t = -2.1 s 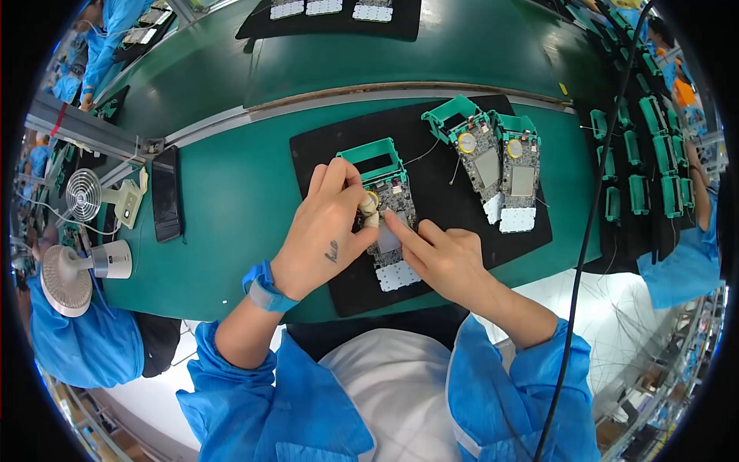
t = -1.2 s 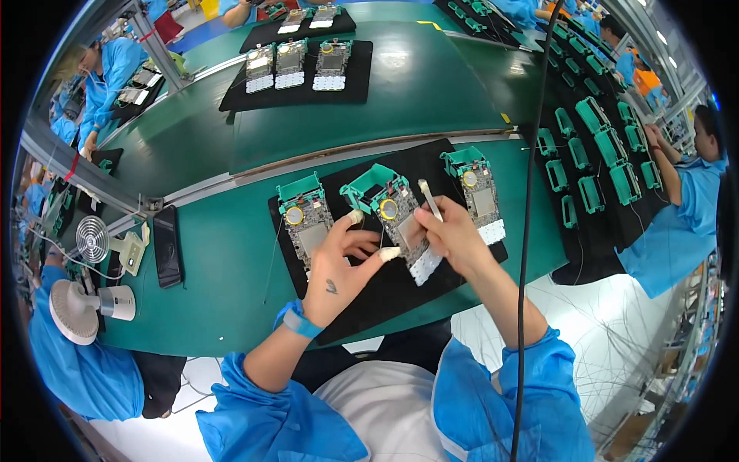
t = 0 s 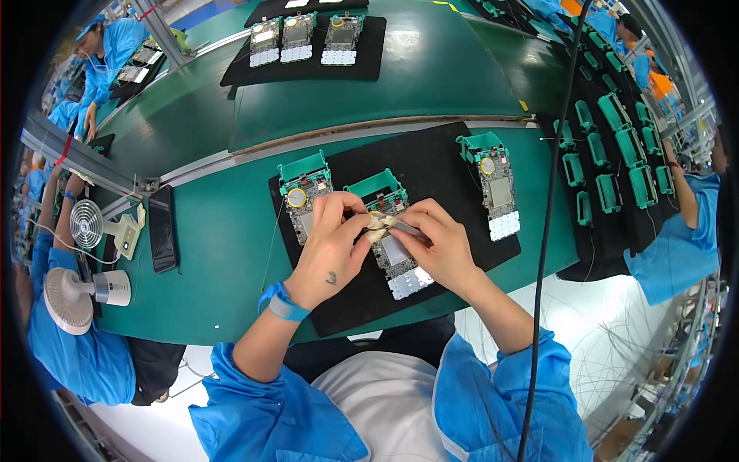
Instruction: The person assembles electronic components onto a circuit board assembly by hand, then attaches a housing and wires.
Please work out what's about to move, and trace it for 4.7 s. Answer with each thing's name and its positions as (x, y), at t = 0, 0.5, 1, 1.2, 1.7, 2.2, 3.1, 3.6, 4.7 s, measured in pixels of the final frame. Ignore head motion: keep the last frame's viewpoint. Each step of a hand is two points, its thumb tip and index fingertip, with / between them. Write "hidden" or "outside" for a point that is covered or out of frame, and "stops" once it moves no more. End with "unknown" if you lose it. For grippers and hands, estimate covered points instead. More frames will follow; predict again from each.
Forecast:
circuit board with green housing: (390, 237) (391, 237) (396, 238) (395, 239) (393, 235) (381, 220) stops
circuit board with green housing: (494, 185) (494, 185) (494, 185) (494, 185) (494, 185) (478, 201) (454, 224) stops
slim metal tool with taped tip: (404, 228) (400, 229) (410, 223) (409, 227) (396, 239) (501, 176) (461, 225) (482, 209) (460, 223)
left hand: (366, 238)/(370, 221) (373, 244)/(371, 225) (373, 247)/(370, 228) (372, 248)/(368, 229) (375, 249)/(371, 228) (444, 213)/(451, 187) (431, 225)/(437, 209) (433, 231)/(431, 216) (434, 232)/(428, 219)
right hand: (394, 233)/(399, 220) (397, 237)/(397, 227) (426, 247)/(415, 218) (428, 250)/(411, 223) (411, 261)/(399, 235) (492, 180)/(488, 197) (460, 223)/(459, 212) (473, 216)/(476, 203) (468, 245)/(462, 220)

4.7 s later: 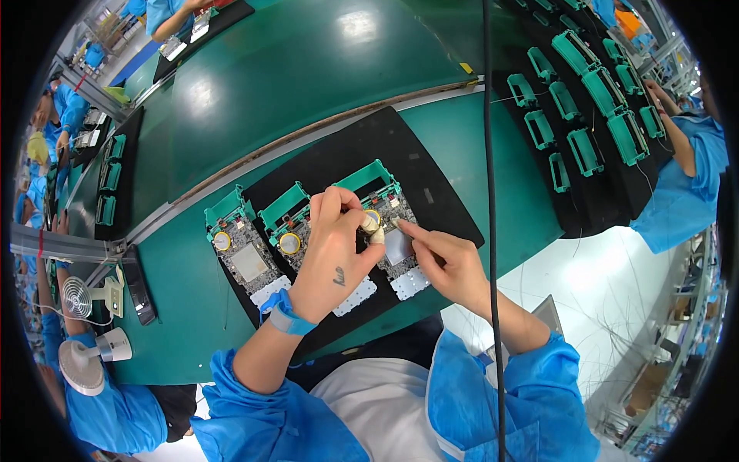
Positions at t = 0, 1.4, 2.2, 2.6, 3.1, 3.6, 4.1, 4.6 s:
circuit board with green housing: (244, 251) (244, 251) (208, 154) (191, 74) (182, 80) stops
circuit board with green housing: (300, 243) (300, 243) (250, 150) (219, 68) (207, 73) stops
circuit board with green housing: (390, 231) (326, 214) (278, 113) (251, 46) (241, 50) stops
black foam mat: (349, 229) (361, 204) (287, 140) (247, 69) (236, 75) stops
circuit board with green housing: hidden hidden hidden hidden (623, 133) (557, 142) (304, 237) (247, 274)
circuit board with green housing: hidden hidden hidden hidden (597, 91) (589, 106) (339, 222) (278, 255)
circuit board with green housing: hidden hidden hidden hidden (564, 56) (591, 74) (391, 185) (337, 226)
black foam mat: hidden hidden hidden hidden (598, 126) (558, 152) (349, 245) (294, 281)
slim metal tool with taped tip: (401, 225) hidden (410, 85) (337, 32) (656, 180) (508, 203) (317, 410) (290, 275)
left hand: (372, 243)/(361, 230) (260, 285)/(213, 275) (188, 212)/(189, 194) (213, 211)/(202, 200) (215, 211)/(207, 198) (477, 175)/(476, 160) (252, 254)/(255, 227) (216, 296)/(208, 276)
right hand: (416, 247)/(402, 223) (473, 147)/(483, 140) (400, 94)/(398, 106) (331, 38)/(340, 49) (641, 176)/(643, 189) (486, 217)/(483, 223) (324, 404)/(317, 393) (305, 287)/(286, 268)

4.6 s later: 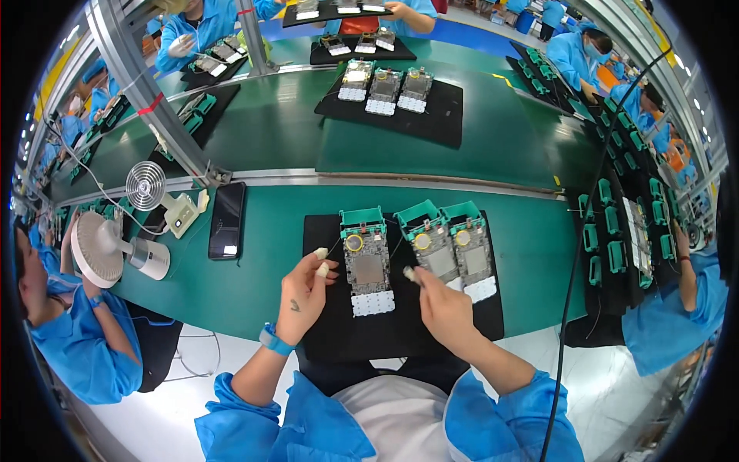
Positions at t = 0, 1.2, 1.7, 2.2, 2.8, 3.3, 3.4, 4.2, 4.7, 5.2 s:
circuit board with green housing: (367, 261) (380, 277) (373, 286) (364, 286) (364, 286) (365, 285) (364, 285) (361, 293) stops
slim metal tool with taped tip: (412, 275) hidden (399, 269) (368, 282) (369, 278) (384, 280) (390, 275) (363, 292) (382, 284) (375, 290)
left hand: (325, 266)/(325, 247) (354, 273)/(350, 252) (346, 278)/(339, 265) (345, 289)/(345, 274) (348, 287)/(344, 276) (347, 290)/(346, 276) (348, 289)/(346, 276) (342, 301)/(341, 286) stops
right hand: (418, 289)/(413, 268) (391, 286)/(379, 288) (390, 281)/(380, 286) (368, 285)/(368, 276) (366, 284)/(368, 274) (379, 288)/(389, 268) (383, 286)/(392, 266) (367, 294)/(363, 285) (386, 299)/(386, 273) (390, 312)/(373, 288)

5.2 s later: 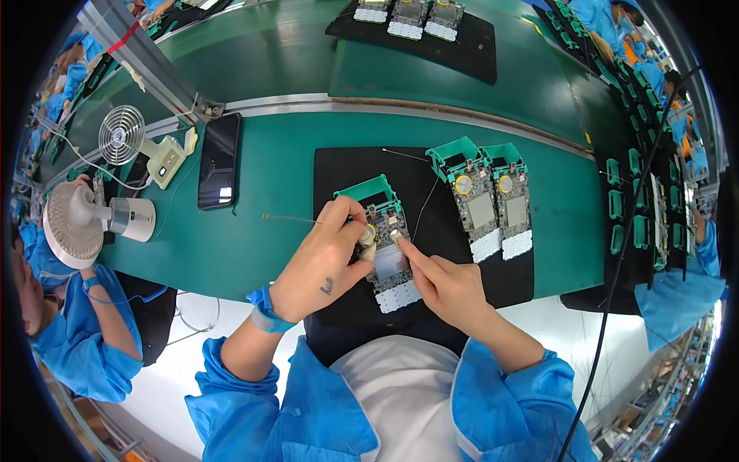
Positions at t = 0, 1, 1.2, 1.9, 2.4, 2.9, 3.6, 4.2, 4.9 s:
circuit board with green housing: (385, 246) (350, 210) stops
circuit board with green housing: (473, 201) (434, 213) (430, 216) (454, 230) (444, 240) stops
slim metal tool with taped tip: (401, 240) (455, 237) (458, 202) (465, 213) (463, 234) (438, 236) (457, 226) (446, 239) (451, 236)
left hand: (362, 260)/(361, 241) (313, 208)/(296, 185) (330, 231)/(320, 210) (426, 217)/(439, 196) (416, 241)/(420, 222) (416, 242)/(424, 226) stops
right hand: (417, 267)/(400, 239) (447, 235)/(468, 220) (446, 216)/(448, 204) (461, 219)/(448, 233) (452, 238)/(458, 228) (447, 243)/(446, 229) (464, 258)/(462, 227) (456, 265)/(450, 239) (460, 262)/(453, 236)

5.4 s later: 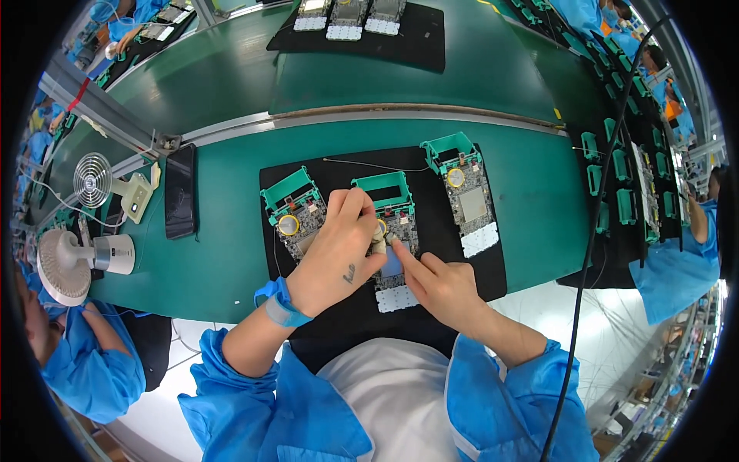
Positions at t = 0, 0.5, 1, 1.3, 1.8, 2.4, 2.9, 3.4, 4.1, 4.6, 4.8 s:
circuit board with green housing: (391, 244) (392, 205) stops
circuit board with green housing: (466, 194) (470, 206) (476, 227) (472, 232) (456, 256) (455, 247) (451, 255) (452, 256) (437, 237) stops
slim metal tool with taped tip: (396, 243) (482, 179) (474, 194) (469, 204) (464, 220) (480, 219) (469, 224) (470, 222) (449, 236) (460, 221) (456, 222)
left hand: (371, 256)/(371, 232) (429, 220)/(435, 193) (452, 213)/(466, 194) (446, 224)/(458, 204) (418, 251)/(443, 240) (419, 252)/(446, 240) (411, 275)/(433, 260) (416, 278)/(428, 271) (420, 244)/(429, 226) (423, 249)/(428, 228) (424, 251)/(429, 229)
right hand: (413, 267)/(396, 240) (481, 191)/(469, 200) (475, 208)/(459, 227) (472, 214)/(455, 226) (461, 230)/(453, 240) (467, 228)/(459, 231) (458, 233)/(451, 238) (463, 233)/(456, 239) (449, 240)/(450, 231) (472, 238)/(469, 215) (468, 248)/(465, 221)

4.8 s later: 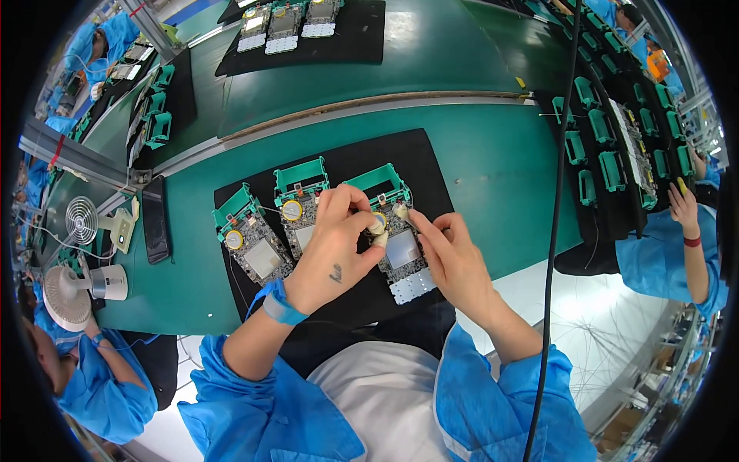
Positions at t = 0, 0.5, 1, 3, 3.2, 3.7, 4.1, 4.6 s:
circuit board with green housing: (393, 236) (391, 235) (350, 19) stops
circuit board with green housing: (622, 121) (622, 121) (622, 121) (639, 103) (521, 117) (181, 366) (188, 304) (137, 317)
circuit board with green housing: (634, 149) (634, 149) (634, 149) (625, 135) (511, 148) (421, 186) stops
circuit board with green housing: (643, 180) (643, 180) (643, 180) (640, 182) (552, 183) (472, 194) stops
black foam mat: (621, 158) (621, 158) (621, 158) (606, 148) (494, 157) (380, 225) stops
slim metal tool with taped tip: (405, 215) (400, 236) (483, 211) (648, 244) (584, 224) (435, 220) (387, 210) (382, 182)
left hand: (374, 249)/(374, 227) (376, 249)/(369, 232) (250, 273)/(229, 251) (564, 107)/(557, 74) (384, 165)/(391, 154) outside unknown
right hand: (424, 242)/(413, 213) (422, 261)/(407, 236) (460, 229)/(471, 217) (637, 235)/(647, 227) (568, 232)/(584, 205) (429, 221)/(435, 204) (377, 211)/(388, 189) (371, 196)/(372, 198)

